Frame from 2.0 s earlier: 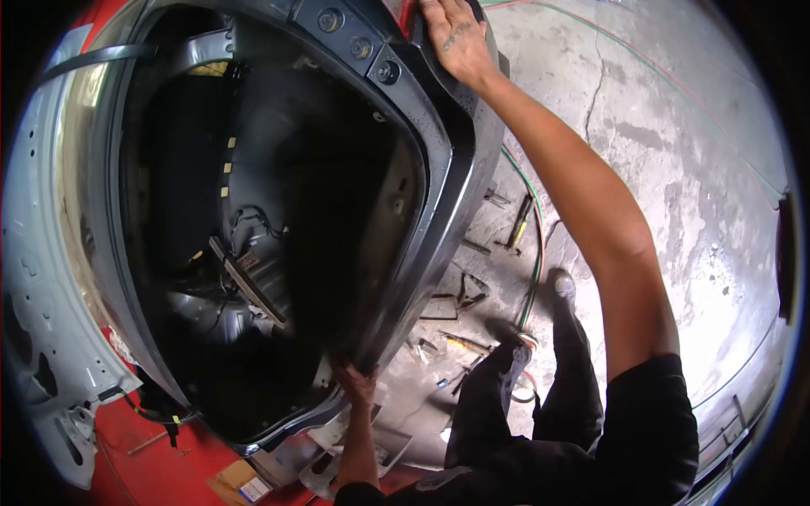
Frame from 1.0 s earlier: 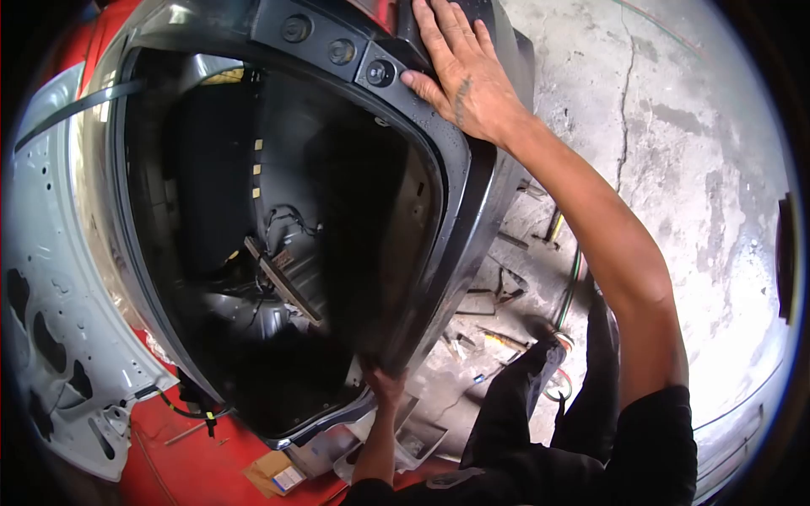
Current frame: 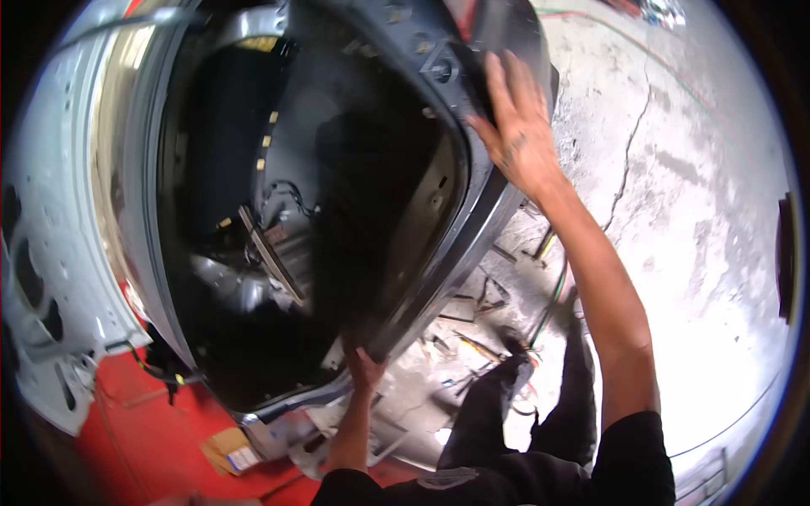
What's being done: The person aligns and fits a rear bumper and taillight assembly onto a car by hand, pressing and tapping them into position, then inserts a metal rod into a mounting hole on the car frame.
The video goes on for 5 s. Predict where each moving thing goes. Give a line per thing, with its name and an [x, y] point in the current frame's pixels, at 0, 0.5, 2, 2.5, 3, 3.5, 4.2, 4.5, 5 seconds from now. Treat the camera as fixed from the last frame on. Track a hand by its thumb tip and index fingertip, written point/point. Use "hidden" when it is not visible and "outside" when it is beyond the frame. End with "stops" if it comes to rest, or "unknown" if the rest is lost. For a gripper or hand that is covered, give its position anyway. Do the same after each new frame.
dark gray rear bumper: [478, 234] [401, 333] [407, 328] [450, 262] [456, 257] [454, 256] [450, 252] stops
left hand: [388, 358]/[356, 333] [399, 352]/[384, 333] [389, 353]/[371, 337] [391, 355]/[354, 331] stops
right hand: [474, 114]/[493, 56] [337, 349]/[328, 343] [303, 334]/[306, 321] [465, 79]/[473, 72] [456, 74]/[460, 69] [452, 80]/[451, 71] [457, 75]/[457, 72] [448, 67]/[456, 68] [456, 76]/[456, 67]

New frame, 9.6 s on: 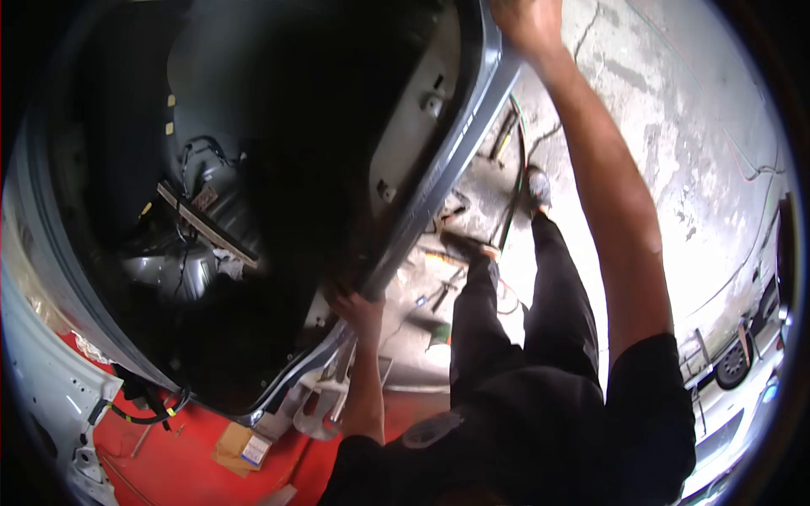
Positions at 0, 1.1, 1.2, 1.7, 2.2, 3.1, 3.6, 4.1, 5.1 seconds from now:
dark gray rear bumper: [453, 164] [457, 156] [458, 155] [463, 154] [444, 169] [425, 200] [395, 251] [367, 299] [356, 279]
left hand: [379, 287]/[339, 277] [380, 284]/[342, 277] [381, 285]/[341, 277] [379, 288]/[339, 279] [380, 287]/[342, 279] [382, 291]/[356, 287] [388, 288]/[366, 273] [366, 285]/[345, 274] [419, 393]/[417, 384]
right hand: outside outside outside outside outside outside [485, 138]/[472, 133] [363, 299]/[375, 272] [357, 282]/[363, 258]

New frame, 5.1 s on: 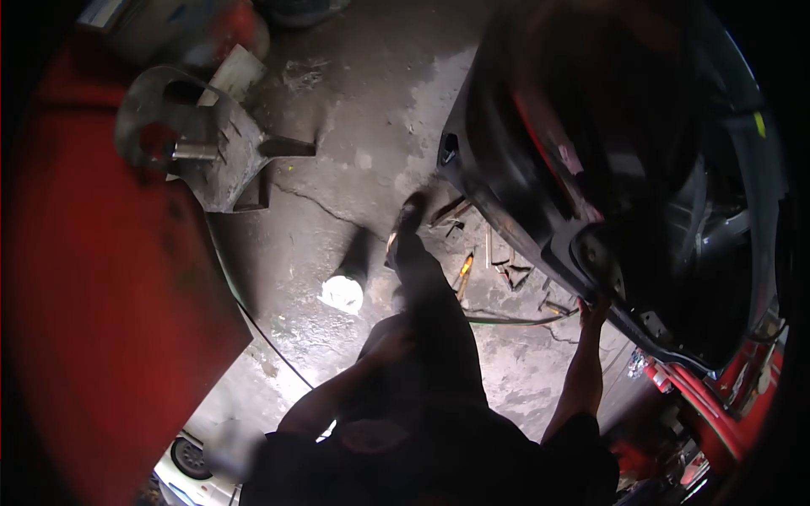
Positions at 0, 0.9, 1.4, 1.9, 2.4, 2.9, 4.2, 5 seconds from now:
dark gray rear bumper: [532, 234] [483, 197] [496, 145] [499, 134] [498, 139] [504, 159] [529, 192] [531, 193]
left hand: [413, 345]/[414, 331] [386, 201]/[392, 205] [508, 66]/[506, 57] [518, 53]/[501, 49] [510, 72]/[506, 59] [510, 66]/[506, 51] [498, 56]/[507, 41] [501, 116]/[514, 64]
right hand: [604, 292]/[605, 288] [567, 279]/[561, 274] [555, 281]/[567, 274] [541, 251]/[559, 256] [539, 241]/[557, 252] [534, 236]/[555, 253] [531, 229]/[549, 246] [534, 222]/[556, 237]

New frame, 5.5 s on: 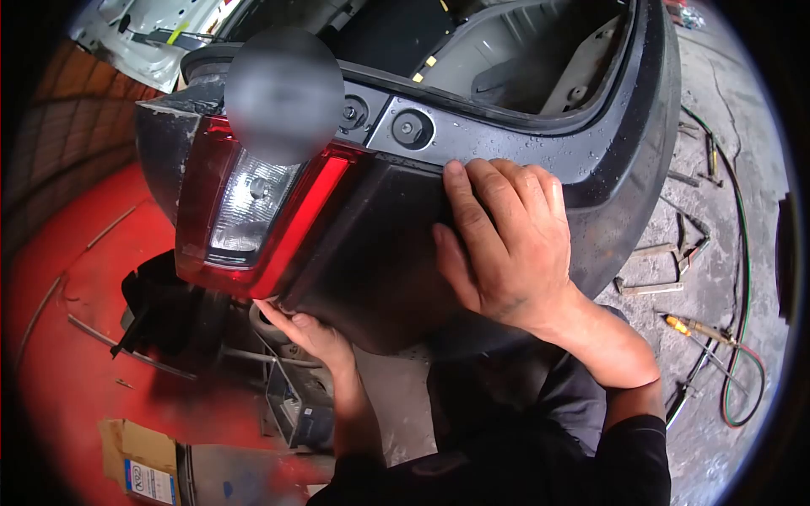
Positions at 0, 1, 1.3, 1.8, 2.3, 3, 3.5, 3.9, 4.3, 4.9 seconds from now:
dark gray rear bumper: [418, 259] [417, 308] [432, 291] [420, 288] [391, 294] [427, 284] [412, 287] [374, 294] [366, 298] [368, 289]
left hand: [298, 320]/[256, 293] [377, 328]/[377, 318] [436, 332]/[458, 322] [424, 326]/[444, 317] [419, 328]/[443, 313] [419, 330]/[442, 314] [419, 328]/[439, 311] [415, 326]/[441, 313] [418, 324]/[438, 314] [425, 326]/[447, 313]
right hand: [452, 233]/[456, 167] [446, 228]/[440, 167] [459, 224]/[459, 158] [420, 259]/[445, 178] [289, 264]/[230, 197] [351, 191]/[394, 135] [333, 291]/[270, 246] [214, 248]/[180, 220] [245, 299]/[199, 258] [255, 306]/[215, 279]

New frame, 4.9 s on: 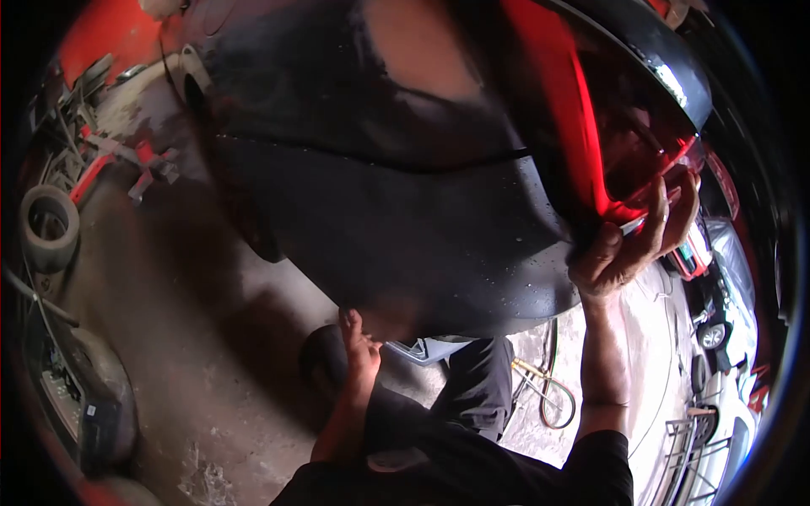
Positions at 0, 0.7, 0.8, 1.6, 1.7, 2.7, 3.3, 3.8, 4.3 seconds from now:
dark gray rear bumper: [424, 247] [417, 242] [419, 244] [384, 233] [366, 220] [381, 222] [461, 254] [556, 259] [539, 256]
left hand: [351, 313]/[349, 303] [351, 315]/[347, 306] [350, 316]/[347, 306] [329, 267]/[292, 243] [321, 237]/[285, 212] [272, 156]/[236, 130] [491, 103]/[463, 19] [553, 122]/[527, 23] [524, 111]/[506, 22]
right hand: [613, 225]/[660, 168] [588, 220]/[619, 160] [562, 227]/[578, 173] [537, 227]/[551, 169] [541, 225]/[554, 168] [549, 236]/[560, 185] [555, 241]/[534, 196] [647, 269]/[688, 240] [617, 210]/[656, 177]

